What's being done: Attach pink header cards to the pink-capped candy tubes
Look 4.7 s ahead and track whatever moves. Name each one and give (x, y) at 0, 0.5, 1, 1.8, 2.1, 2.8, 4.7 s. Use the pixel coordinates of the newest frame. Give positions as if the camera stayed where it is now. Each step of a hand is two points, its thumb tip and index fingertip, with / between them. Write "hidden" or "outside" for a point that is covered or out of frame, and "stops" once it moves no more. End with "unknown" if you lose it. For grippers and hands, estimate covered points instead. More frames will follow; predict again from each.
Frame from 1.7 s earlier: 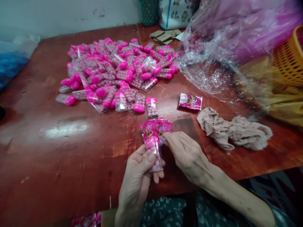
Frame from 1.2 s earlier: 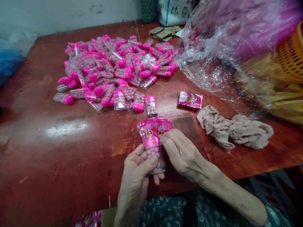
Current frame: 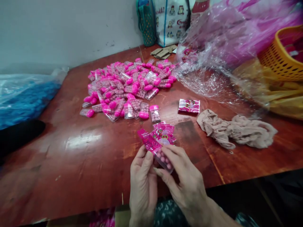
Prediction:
clear candy tube with pink cap: (163, 160) (166, 158) (166, 166) (168, 161) (169, 161) (165, 163) (163, 174)
pink printed label sleeve: (150, 141) (156, 139) (159, 141) (163, 138) (162, 140) (158, 141) (156, 149)
left hand: (153, 151)/(152, 142) (155, 158)/(156, 152) (152, 160)/(161, 150) (156, 156)/(159, 155) (155, 158)/(159, 159) (156, 149)/(159, 147) (161, 157)/(174, 160)
right hand: (162, 167)/(161, 148) (160, 166)/(164, 154) (160, 173)/(161, 168) (160, 169)/(160, 165) (158, 169)/(160, 167) (159, 170)/(159, 162) (157, 180)/(154, 175)

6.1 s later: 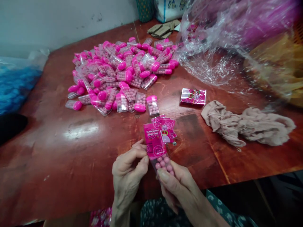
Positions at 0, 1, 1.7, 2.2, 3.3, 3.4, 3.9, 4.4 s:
clear candy tube with pink cap: (162, 163) (161, 157) (155, 159) (157, 156) (164, 163) (163, 161) (159, 165) (153, 189)
pink printed label sleeve: (154, 141) (151, 137) (140, 135) (145, 141) (167, 143) (167, 144) (160, 142) (153, 152)
left hand: (148, 158)/(150, 162) (150, 155)/(155, 151) (148, 148)/(150, 148) (156, 158)/(163, 153) (173, 160)/(173, 166) (171, 159)/(172, 164) (160, 158)/(166, 165) (148, 173)/(160, 182)
right hand: (159, 168)/(163, 184) (165, 164)/(163, 164) (152, 172)/(158, 146) (167, 163)/(160, 144) (173, 135)/(172, 152) (174, 136)/(172, 153) (162, 149)/(158, 160) (153, 175)/(147, 175)

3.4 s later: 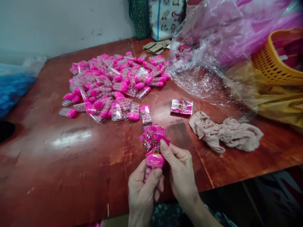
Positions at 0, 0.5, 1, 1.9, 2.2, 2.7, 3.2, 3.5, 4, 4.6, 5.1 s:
clear candy tube with pink cap: (153, 168) (149, 172) (142, 195) (147, 206) (146, 222) (137, 200) (140, 197) (145, 196) (144, 209) (145, 202) (147, 203)
pink printed label sleeve: (156, 151) (150, 150) (143, 159) (152, 167) (148, 168) (136, 166) (139, 162) (151, 163) (133, 172) (139, 163) (144, 165)
left hand: (160, 166)/(161, 171) (150, 165)/(156, 172) (137, 179)/(149, 188) (136, 191)/(151, 184) (137, 206)/outside (147, 205)/(139, 189) (147, 196)/(140, 183) (135, 197)/(143, 182) (117, 214)/(130, 200) (126, 199)/(134, 200) (131, 202)/(138, 209)
right hand: (163, 144)/(161, 160) (151, 156)/(148, 167) (142, 182)/(137, 182) (141, 183)/(138, 166) (158, 180)/(132, 190) (154, 201)/(139, 183) (153, 191)/(146, 194) (150, 192)/(141, 184) (146, 192)/(138, 219) (148, 187)/(137, 216) (150, 188)/(143, 206)

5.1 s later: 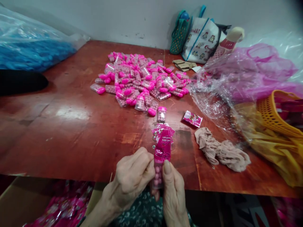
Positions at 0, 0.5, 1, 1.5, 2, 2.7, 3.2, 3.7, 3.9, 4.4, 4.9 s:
clear candy tube with pink cap: (159, 172) (159, 166) (176, 161) (161, 165) (160, 165) (159, 164) (161, 163) (159, 163) (158, 162) (159, 174) (161, 170)
pink printed label sleeve: (163, 145) (160, 144) (178, 138) (161, 141) (160, 142) (162, 140) (162, 140) (162, 140) (161, 142) (163, 150) (171, 150)
left hand: (152, 164)/(155, 171) (149, 157)/(152, 164) (151, 162)/(156, 166) (153, 155)/(160, 156) (152, 154)/(160, 158) (151, 155)/(160, 149) (152, 153)/(158, 151) (154, 146)/(157, 147) (158, 146)/(160, 148) (158, 162)/(164, 160) (164, 165)/(168, 168)
right hand: (166, 161)/(153, 174) (157, 162)/(149, 167) (167, 157)/(165, 168) (162, 157)/(157, 169) (159, 157)/(157, 169) (161, 155)/(157, 167) (159, 156)/(157, 168) (159, 155)/(155, 166) (158, 156)/(153, 165) (160, 167)/(158, 162) (171, 153)/(166, 153)

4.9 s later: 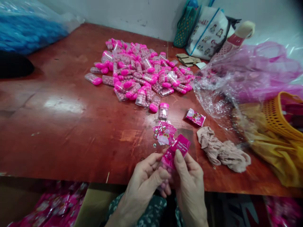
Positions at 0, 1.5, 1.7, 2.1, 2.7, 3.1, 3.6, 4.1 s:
clear candy tube with pink cap: (165, 173) (174, 162) (173, 160) (173, 160) (178, 160) (178, 160) (169, 159) (165, 157)
pink printed label sleeve: (176, 151) (191, 152) (186, 147) (190, 148) (193, 146) (185, 143) (174, 141) (169, 139)
left hand: (169, 168)/(172, 170) (172, 168)/(177, 159) (170, 167)/(175, 154) (168, 167)/(179, 153) (174, 172)/(183, 154) (180, 166)/(178, 148) (173, 159)/(172, 166) (168, 157)/(169, 161)
right hand: (176, 154)/(170, 154) (187, 162)/(207, 149) (186, 167)/(189, 157) (183, 168)/(180, 156) (193, 164)/(183, 158) (187, 161)/(181, 153) (181, 162)/(178, 152) (180, 158)/(172, 160)

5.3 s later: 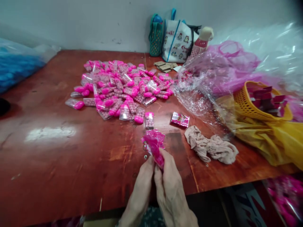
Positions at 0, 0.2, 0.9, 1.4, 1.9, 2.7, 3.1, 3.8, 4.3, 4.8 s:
clear candy tube with pink cap: (160, 164) (157, 162) (185, 145) (183, 136) (195, 136) (182, 137) (180, 136) (174, 137) (179, 135) (175, 137)
pink printed label sleeve: (153, 149) (151, 146) (174, 122) (173, 114) (177, 113) (173, 117) (174, 116) (173, 117) (176, 117) (173, 117)
left hand: (153, 158)/(159, 158) (155, 155)/(155, 145) (176, 131)/(180, 129) (188, 120)/(194, 122) (181, 125)/(188, 123) (169, 127)/(169, 121) (169, 131)/(176, 122) (167, 125)/(171, 133) (163, 128)/(168, 129) (167, 127)/(176, 123)
right hand: (160, 168)/(159, 149) (163, 166)/(160, 147) (182, 142)/(171, 149) (182, 138)/(172, 131) (191, 133)/(183, 148) (183, 131)/(175, 147) (184, 127)/(174, 140) (177, 131)/(169, 143) (179, 129)/(171, 139) (176, 130)/(170, 140)

